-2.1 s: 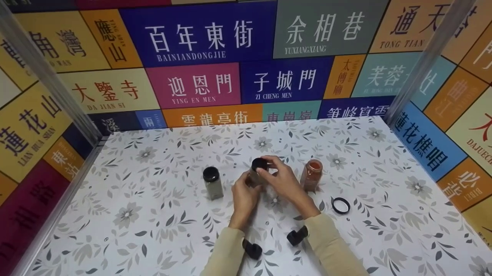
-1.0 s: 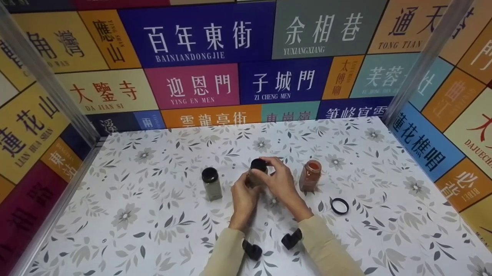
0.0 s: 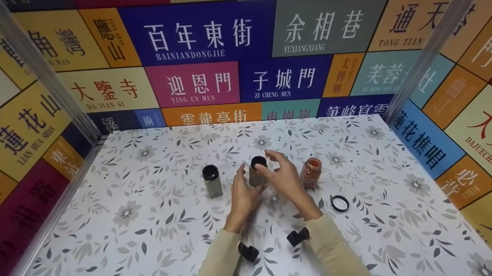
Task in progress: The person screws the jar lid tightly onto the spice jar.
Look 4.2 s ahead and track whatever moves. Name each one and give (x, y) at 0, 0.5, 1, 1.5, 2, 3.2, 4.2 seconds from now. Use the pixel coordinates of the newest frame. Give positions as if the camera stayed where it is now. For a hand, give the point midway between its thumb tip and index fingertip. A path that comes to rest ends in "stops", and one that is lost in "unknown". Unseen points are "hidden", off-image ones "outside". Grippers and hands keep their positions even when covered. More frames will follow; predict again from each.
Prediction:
black jar lid: (340, 203) (340, 203) (340, 203) (340, 203) (340, 203) (340, 203) (339, 191)
left hand: (260, 171) (266, 165) (286, 165) (301, 165) (312, 169) (316, 166) (316, 167)
right hand: (266, 155) (279, 149) (304, 146) (324, 155) (335, 163) (342, 199) (341, 187)

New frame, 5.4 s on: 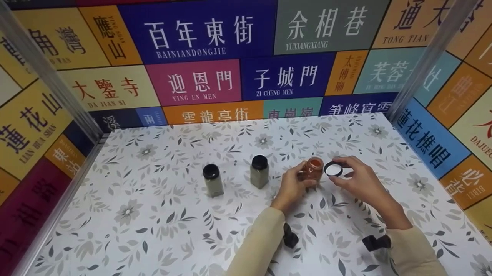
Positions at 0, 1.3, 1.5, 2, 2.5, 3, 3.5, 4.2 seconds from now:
black jar lid: (333, 169) (321, 157) (318, 159) (317, 159) stops
right hand: (337, 165) (325, 153) (324, 155) (321, 158) stops

